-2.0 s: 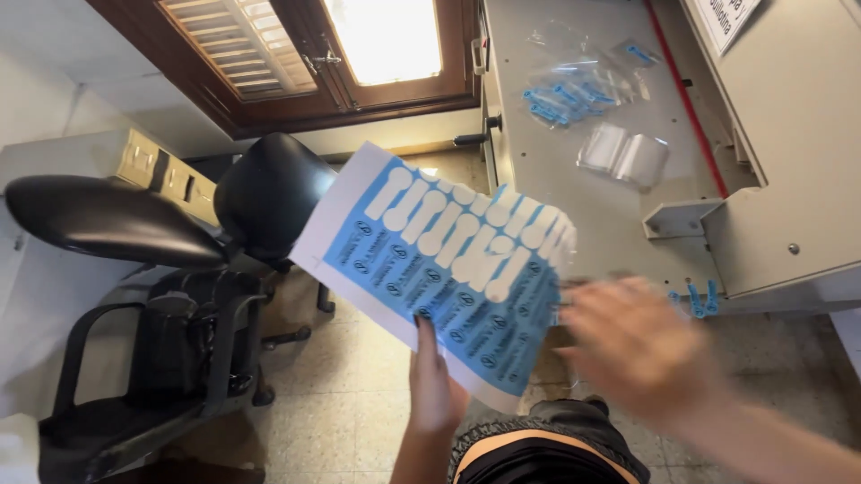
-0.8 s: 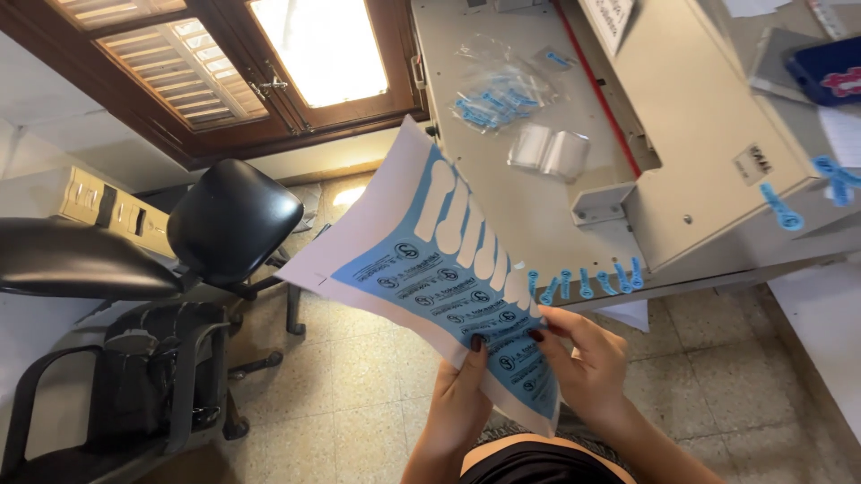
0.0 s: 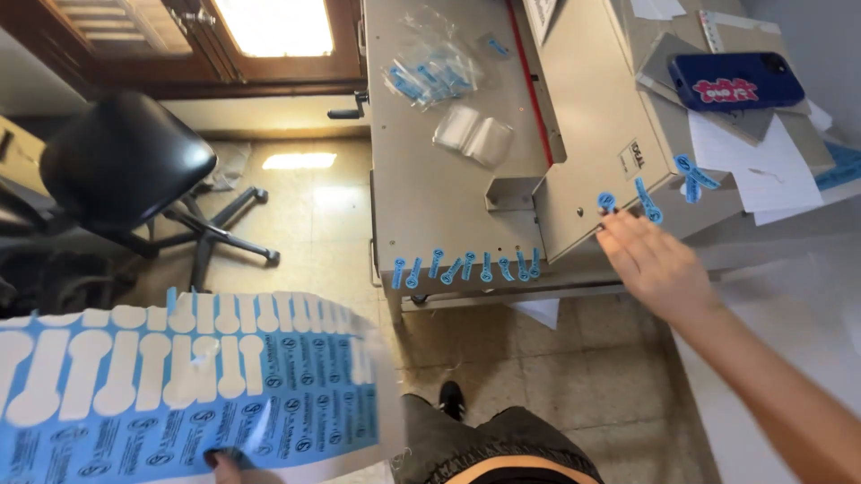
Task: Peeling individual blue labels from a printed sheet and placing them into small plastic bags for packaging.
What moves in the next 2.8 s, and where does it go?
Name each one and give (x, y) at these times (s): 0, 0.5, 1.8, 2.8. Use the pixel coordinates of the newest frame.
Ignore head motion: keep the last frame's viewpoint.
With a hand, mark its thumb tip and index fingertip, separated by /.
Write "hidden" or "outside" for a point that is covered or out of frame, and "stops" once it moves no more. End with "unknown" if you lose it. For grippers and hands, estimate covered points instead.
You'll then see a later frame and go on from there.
printed sheet of blue labels: hidden hidden (194, 282) (248, 185)
right hand: (616, 241)/(603, 234) (626, 223)/(632, 228) (341, 299)/(345, 276) (354, 247)/(358, 230)

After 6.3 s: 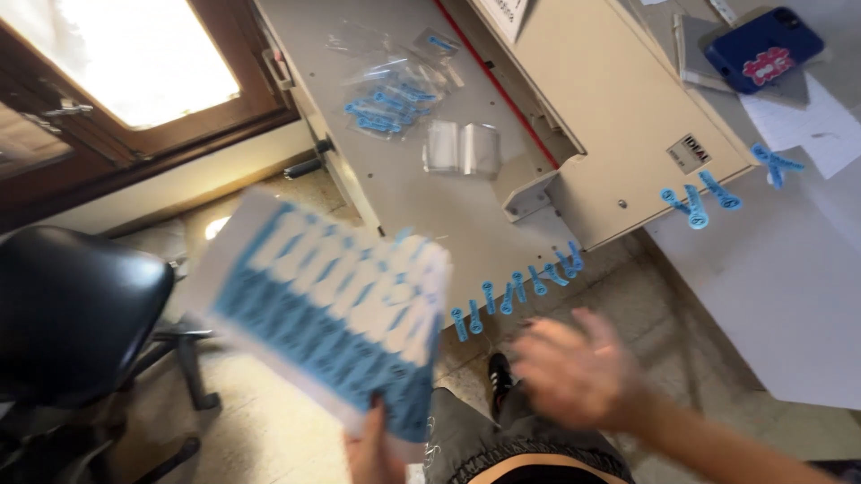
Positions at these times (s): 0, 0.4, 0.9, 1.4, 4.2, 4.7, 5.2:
printed sheet of blue labels: (336, 312) (372, 354) (358, 419) (409, 375) (442, 362) (491, 345) (400, 439)
blue keyhole-shaped label: hidden hidden hidden hidden (787, 160) (783, 195) hidden
left hand: (377, 404)/(368, 391) (416, 453)/(408, 392) outside/(358, 428) (425, 457)/(419, 405) (431, 413)/(375, 392) (461, 394)/(445, 356) (464, 461)/(408, 415)
right hand: (535, 383)/(519, 357) (422, 437)/(429, 364) (409, 455)/(406, 437) (483, 416)/(472, 400) (718, 234)/(699, 180) (540, 382)/(534, 338) (468, 428)/(459, 408)

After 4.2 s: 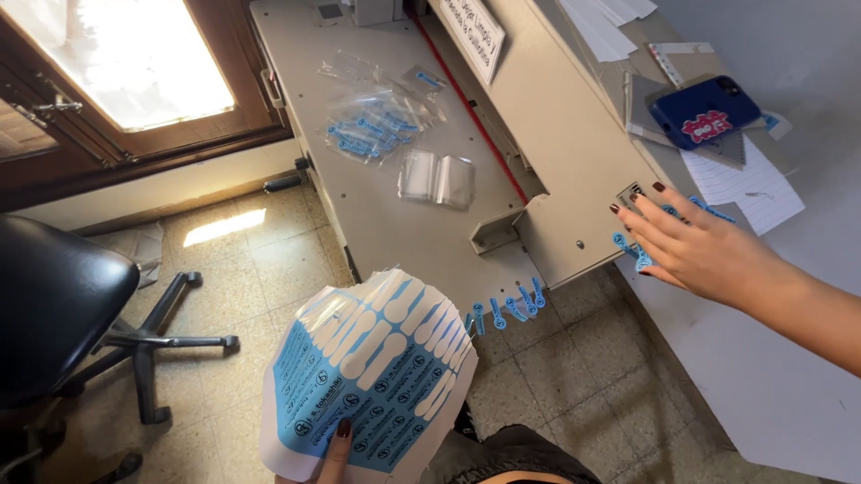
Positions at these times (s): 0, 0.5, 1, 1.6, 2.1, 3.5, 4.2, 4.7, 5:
printed sheet of blue labels: (370, 376) (410, 360) (291, 443) (251, 428) (259, 444) (236, 482) (242, 462) (251, 462) (259, 457)
blue keyhole-shaped label: (697, 206) (669, 231) hidden hidden hidden hidden hidden hidden hidden
blue keyhole-shaped label: (434, 348) (434, 348) (434, 348) (434, 348) (434, 348) (434, 348) (434, 348) (434, 342) (419, 364)
blue keyhole-shaped label: (416, 364) (416, 364) (416, 364) (416, 364) (416, 364) (400, 353) stops
left hand: (349, 427)/(298, 402) (377, 408)/(372, 370) (355, 471)/(308, 421) (329, 464)/(288, 416) (321, 468)/(282, 426) outside outside/(200, 476) outside/(209, 468) outside/(221, 462)
right hand: (646, 273)/(630, 219) (448, 399)/(443, 353) (362, 437)/(352, 414) (359, 419)/(352, 415) (348, 436)/(344, 418) (403, 354)/(408, 366) (407, 338)/(407, 357) (449, 330)/(450, 340) (440, 349)/(439, 357)

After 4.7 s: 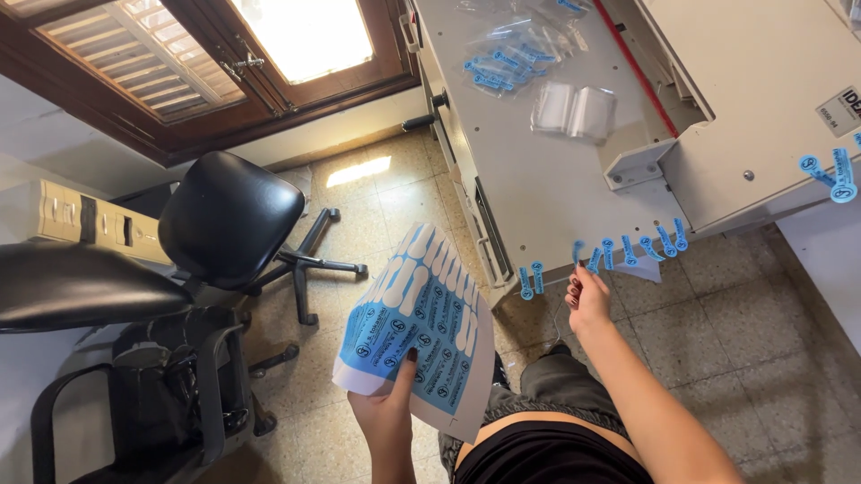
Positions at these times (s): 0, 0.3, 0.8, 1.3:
blue keyhole-shaped label: (579, 254) (563, 271) (552, 270) (552, 274)
right hand: (578, 266)/(578, 276) (567, 283)/(565, 290) (556, 281)/(556, 291) (546, 258)/(544, 285)

